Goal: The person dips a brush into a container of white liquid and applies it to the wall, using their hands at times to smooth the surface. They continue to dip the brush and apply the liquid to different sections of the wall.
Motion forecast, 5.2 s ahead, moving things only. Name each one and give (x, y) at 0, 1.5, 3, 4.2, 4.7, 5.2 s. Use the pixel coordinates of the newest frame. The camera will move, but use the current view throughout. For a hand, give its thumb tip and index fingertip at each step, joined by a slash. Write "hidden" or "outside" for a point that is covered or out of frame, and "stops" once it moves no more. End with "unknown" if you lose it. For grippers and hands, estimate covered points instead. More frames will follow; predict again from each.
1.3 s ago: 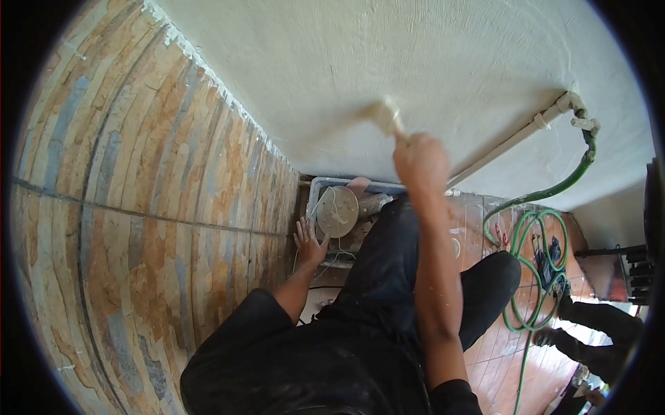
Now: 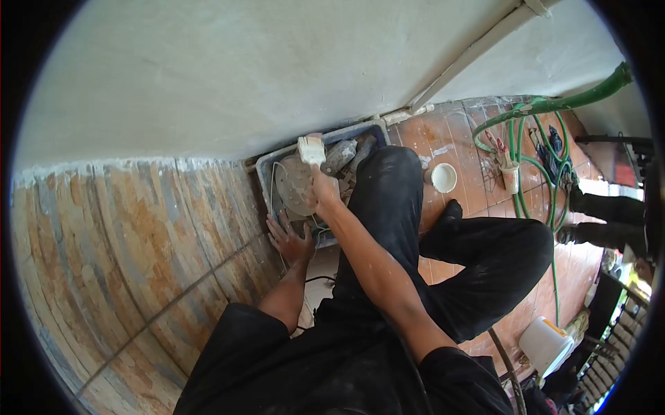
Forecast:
paint-covered flat brush: (313, 158) (449, 180) (453, 189) stops
right hand: (315, 159)/(312, 178) (455, 180)/(459, 194) (458, 194)/(464, 205) (456, 202)/(457, 208) stops

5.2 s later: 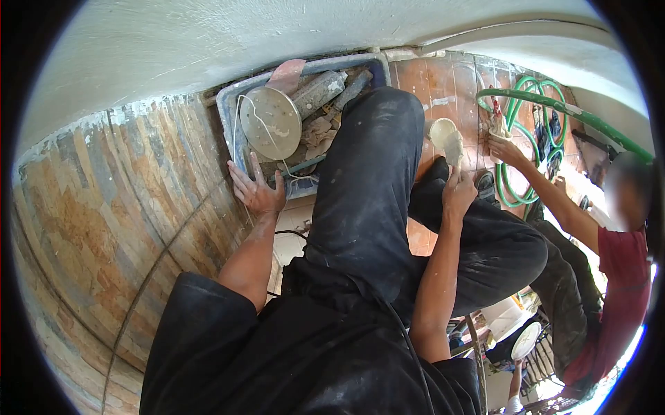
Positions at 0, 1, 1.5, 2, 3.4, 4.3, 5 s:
right hand: (457, 166)/(455, 171) (456, 166)/(455, 174) (465, 164)/(461, 171) (459, 167)/(458, 170) (455, 171)/(453, 174) (452, 173)/(440, 175) (466, 181)/(456, 181)

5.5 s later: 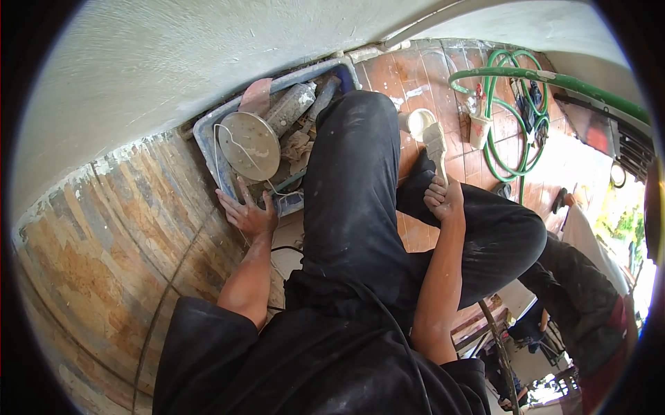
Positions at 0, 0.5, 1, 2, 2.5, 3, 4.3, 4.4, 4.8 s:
paint-covered flat brush: (436, 148) (434, 146) (440, 144) (426, 155) (442, 149) (462, 157) outside outside (256, 91)
right hand: (444, 170)/(444, 182) (438, 163)/(441, 186) (424, 157)/(419, 172) (419, 169)/(413, 184) (433, 167)/(426, 172) (461, 176)/(452, 194) (175, 57)/(207, 130) (206, 66)/(221, 128) (266, 127)/(264, 163)

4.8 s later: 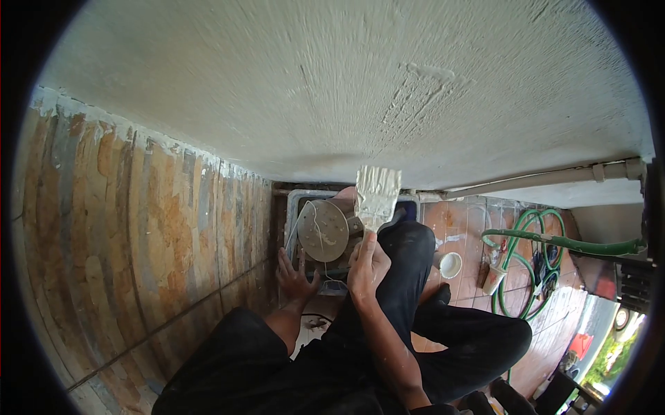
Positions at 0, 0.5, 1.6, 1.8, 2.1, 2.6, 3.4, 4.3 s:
paint-covered flat brush: (375, 205) (366, 196) (407, 171) (440, 152) (436, 169) (368, 160) (343, 192) (376, 201)
right hand: (374, 230)/(357, 250) (370, 217)/(358, 239) (406, 203)/(388, 243) (442, 202)/(411, 257) (438, 223)/(409, 273) (360, 191)/(350, 207) (346, 207)/(340, 219) (376, 222)/(361, 241)

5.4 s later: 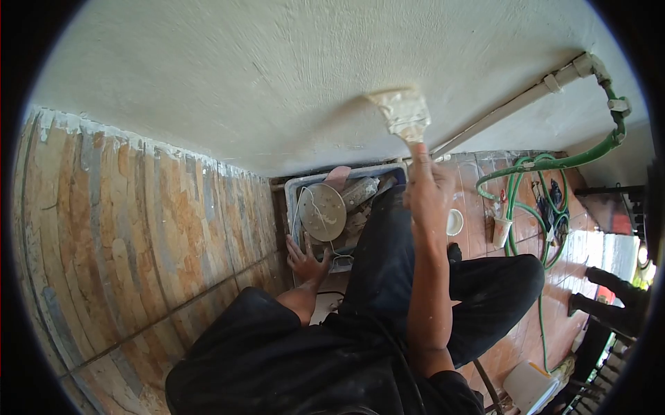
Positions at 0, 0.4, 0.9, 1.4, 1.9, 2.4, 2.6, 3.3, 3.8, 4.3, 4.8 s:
paint-covered flat brush: (407, 121) (369, 142) (351, 163) (329, 159) (334, 176) (297, 148) (308, 141) (334, 159) (282, 58) hidden (326, 127)
right hand: (417, 149)/(407, 184) (369, 158)/(362, 179) (357, 176)/(356, 192) (332, 173)/(328, 186) (337, 184)/(332, 199) (317, 169)/(313, 186) (315, 161)/(314, 174) (339, 174)/(334, 191) (308, 96)/(303, 131) outside/(259, 52) (332, 150)/(331, 170)

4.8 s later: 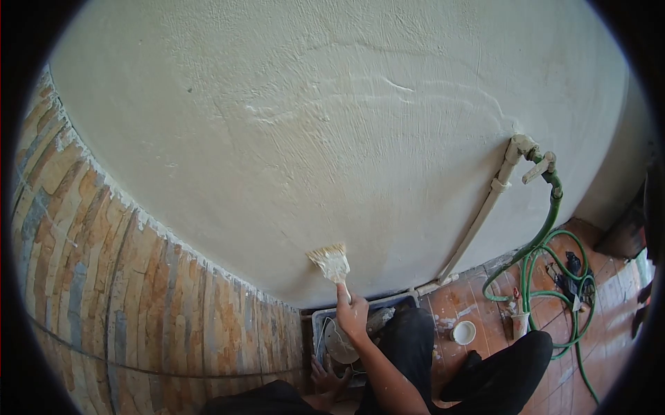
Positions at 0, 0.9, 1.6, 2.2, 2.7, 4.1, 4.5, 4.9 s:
paint-covered flat brush: (336, 269) (417, 131) (389, 258) (389, 239) (389, 214) (380, 75) (386, 207) (358, 60)
right hand: (339, 285)/(342, 300) (440, 162)/(426, 193) (395, 278)/(392, 293) (387, 12)/(420, 67) (402, 251)/(417, 265) (419, 122)/(449, 168) (392, 246)/(406, 260) (422, 113)/(426, 110)

